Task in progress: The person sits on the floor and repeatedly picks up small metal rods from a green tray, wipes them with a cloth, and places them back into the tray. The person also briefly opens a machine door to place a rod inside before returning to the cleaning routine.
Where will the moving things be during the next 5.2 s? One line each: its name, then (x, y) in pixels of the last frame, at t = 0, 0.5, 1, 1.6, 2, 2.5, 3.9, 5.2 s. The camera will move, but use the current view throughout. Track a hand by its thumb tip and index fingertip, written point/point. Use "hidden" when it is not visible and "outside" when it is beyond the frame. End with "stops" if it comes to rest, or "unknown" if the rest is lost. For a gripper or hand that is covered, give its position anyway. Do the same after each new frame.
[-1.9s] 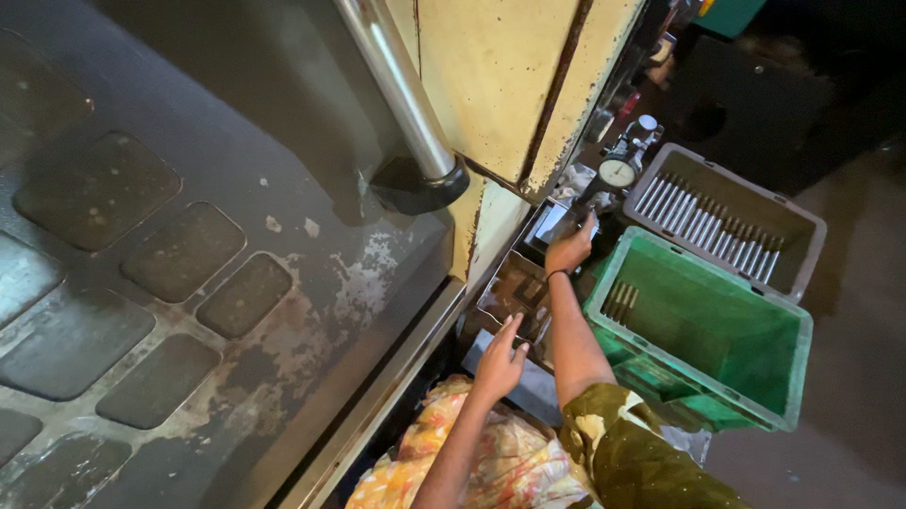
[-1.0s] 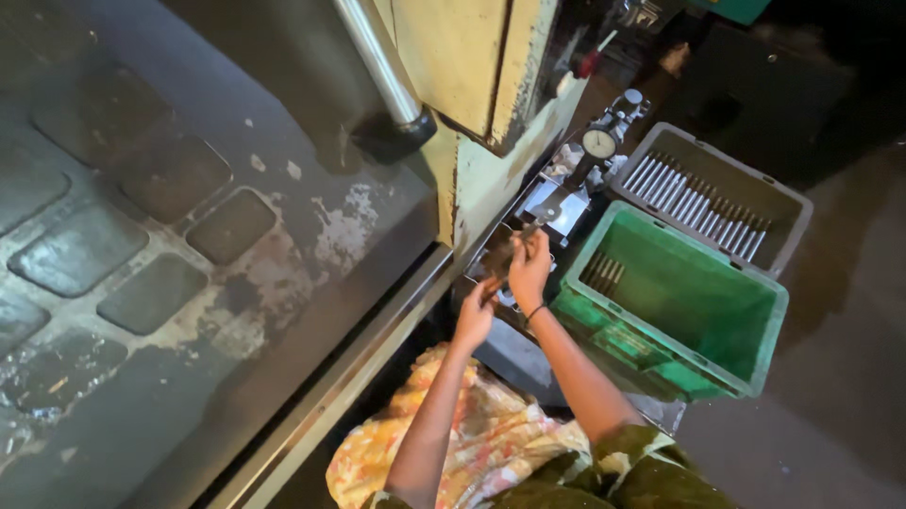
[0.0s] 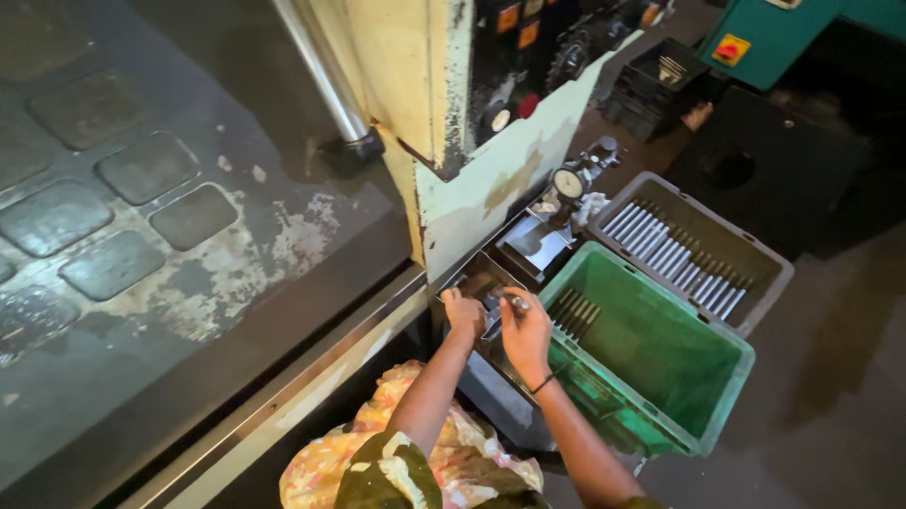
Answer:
machined steel rod: (515, 301) (511, 303) (425, 335) (361, 396) (375, 396) (476, 343) (514, 337) (347, 407)
small flat metal snap gauge: (481, 297) (481, 307) (393, 333) (360, 390) (370, 394) (443, 330) hidden hidden
left hand: (478, 314)/(476, 315) (476, 308)/(477, 309) (372, 318)/(388, 324) (335, 369)/(356, 389) (346, 371)/(367, 384) (427, 311)/(430, 316) (497, 284)/(491, 278) (330, 383)/(346, 404)
right hand: (503, 300)/(508, 290) (514, 303)/(511, 292) (439, 342)/(424, 331) (381, 394)/(377, 384) (384, 395)/(397, 403) (464, 357)/(478, 371) (514, 349)/(510, 359) (360, 405)/(358, 399)

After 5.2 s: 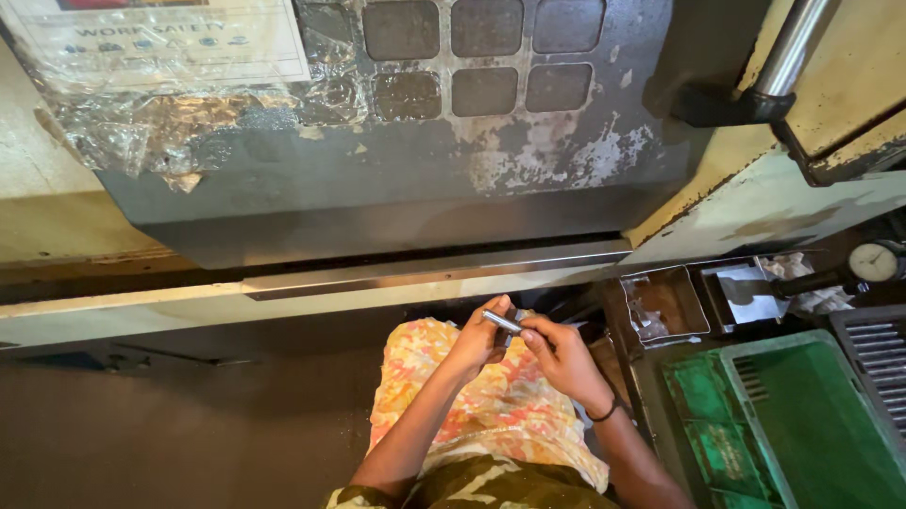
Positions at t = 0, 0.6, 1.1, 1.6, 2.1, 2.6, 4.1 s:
machined steel rod: (510, 327) (507, 320) (518, 326) (532, 341) (534, 340) (569, 322) (695, 374)
small dark metal snap gauge: (508, 322) (505, 319) (510, 322) (530, 337) (536, 338) (561, 317) (696, 356)
left hand: (504, 298)/(505, 323) (501, 293)/(505, 316) (506, 292)/(506, 313) (529, 306)/(540, 326) (531, 305)/(539, 326) (566, 286)/(564, 308) (739, 351)/(719, 365)
right hand: (523, 333)/(520, 326) (518, 327)/(517, 323) (529, 335)/(527, 327) (543, 350)/(541, 350) (545, 347)/(545, 353) (562, 338)/(557, 326) (679, 376)/(678, 401)

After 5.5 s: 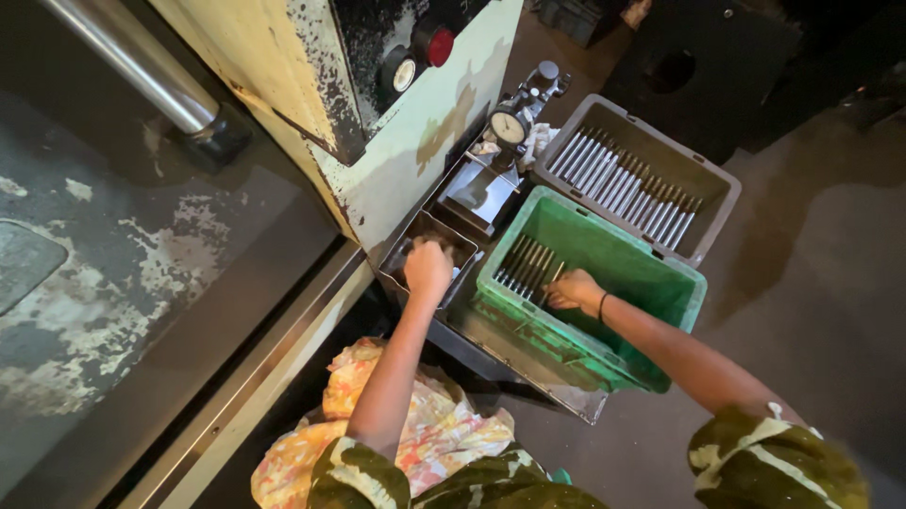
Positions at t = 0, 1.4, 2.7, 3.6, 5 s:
smooth steel rod: hidden hidden (336, 337) (313, 340) (315, 355)
left hand: (450, 250)/(441, 249) (578, 285)/(576, 268) (194, 374)/(220, 340) (211, 345)/(215, 337) (229, 347)/(235, 340)
right hand: (544, 286)/(548, 292) (603, 200)/(593, 197) (348, 324)/(341, 311) (318, 328)/(314, 318) (322, 341)/(317, 333)

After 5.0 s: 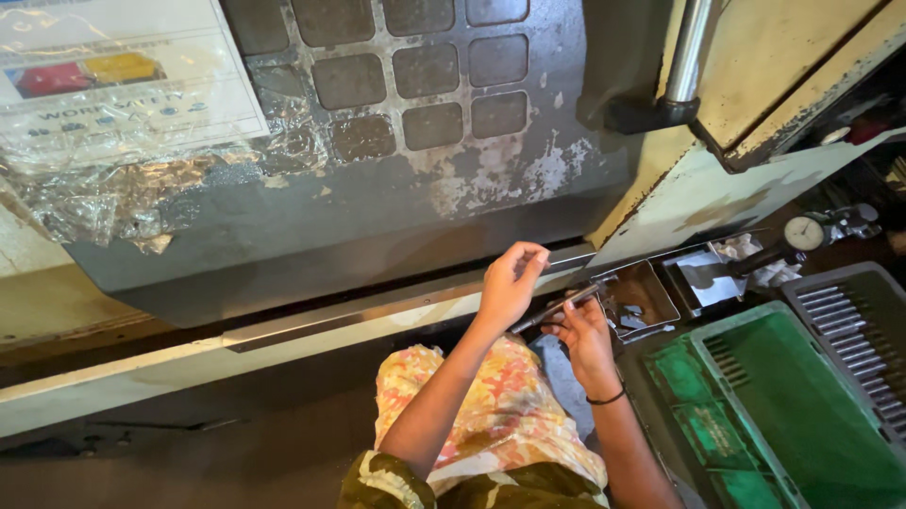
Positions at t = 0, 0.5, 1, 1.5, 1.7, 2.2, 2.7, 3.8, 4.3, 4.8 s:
smooth steel rod: (555, 308) (560, 311) (581, 317) (572, 313) (570, 315) (570, 314) (573, 313) (573, 316) (564, 320) (565, 324)
left hand: (543, 255)/(543, 254) (540, 261)/(542, 261) (546, 268)/(547, 269) (547, 271)/(550, 272) (546, 273)/(548, 273) (543, 273)/(545, 274) (545, 272)/(546, 273) (532, 264)/(530, 264) (541, 260)/(549, 263) (541, 269)/(548, 273)
right hand: (569, 302)/(566, 295) (575, 305)/(572, 296) (600, 312)/(598, 306) (590, 308)/(587, 296) (588, 307)/(585, 297) (589, 309)/(585, 297) (590, 309)/(586, 298) (591, 304)/(577, 309) (582, 309)/(570, 315) (582, 316)/(573, 325)

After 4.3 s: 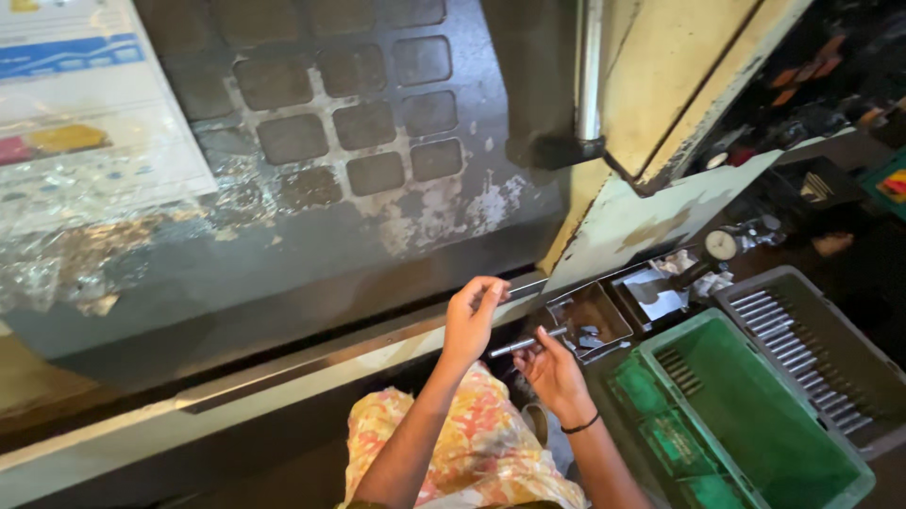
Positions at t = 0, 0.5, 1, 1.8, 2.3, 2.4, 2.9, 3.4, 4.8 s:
smooth steel rod: (527, 342) (529, 346) (526, 343) (654, 400) (713, 458) (707, 458) (745, 488) outside outside
left hand: (498, 286)/(506, 288) (499, 295)/(506, 298) (499, 293)/(507, 296) (639, 380)/(637, 377) (708, 434)/(707, 427) (705, 429)/(710, 430) (754, 461)/(770, 433) outside/(835, 449) outside
right hand: (542, 330)/(532, 337) (543, 336)/(536, 346) (542, 335)/(535, 343) (659, 401)/(659, 383) (719, 463)/(720, 441) (715, 461)/(715, 440) (745, 494)/(747, 472) outside/(798, 506) outside

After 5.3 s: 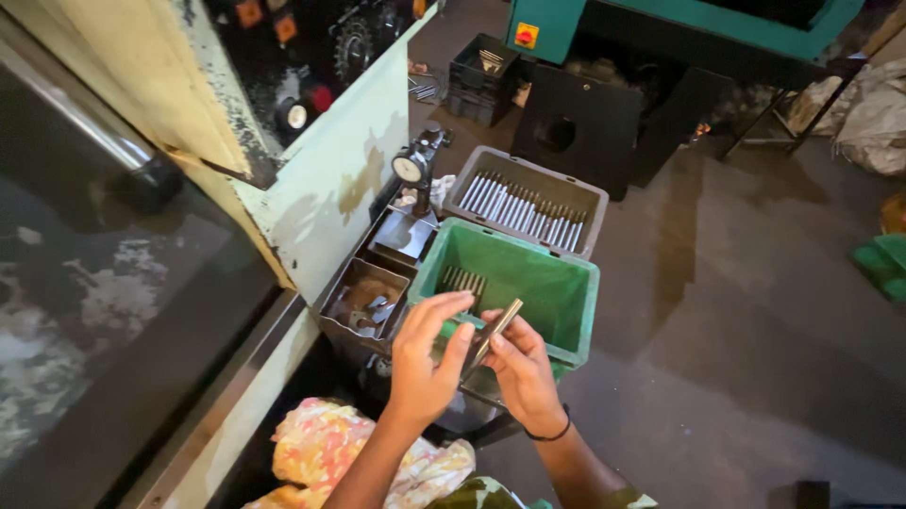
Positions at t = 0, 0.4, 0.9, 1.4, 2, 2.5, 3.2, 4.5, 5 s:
smooth steel rod: (490, 338) (404, 335) (309, 338) (320, 323) (320, 321) (290, 330) (286, 330) (285, 381) (276, 376)
left hand: (466, 325)/(467, 299) (371, 338)/(368, 316) (248, 351)/(238, 325) (267, 360)/(254, 326) (250, 314)/(241, 292) (251, 334)/(237, 313) (219, 373)/(214, 357) (282, 391)/(246, 417) (267, 387)/(237, 402)
right hand: (498, 336)/(488, 316) (411, 330)/(398, 316) (321, 316)/(308, 325) (334, 304)/(318, 314) (333, 295)/(321, 311) (332, 288)/(317, 304) (326, 308)/(293, 313) (280, 347)/(271, 374) (287, 340)/(289, 364)

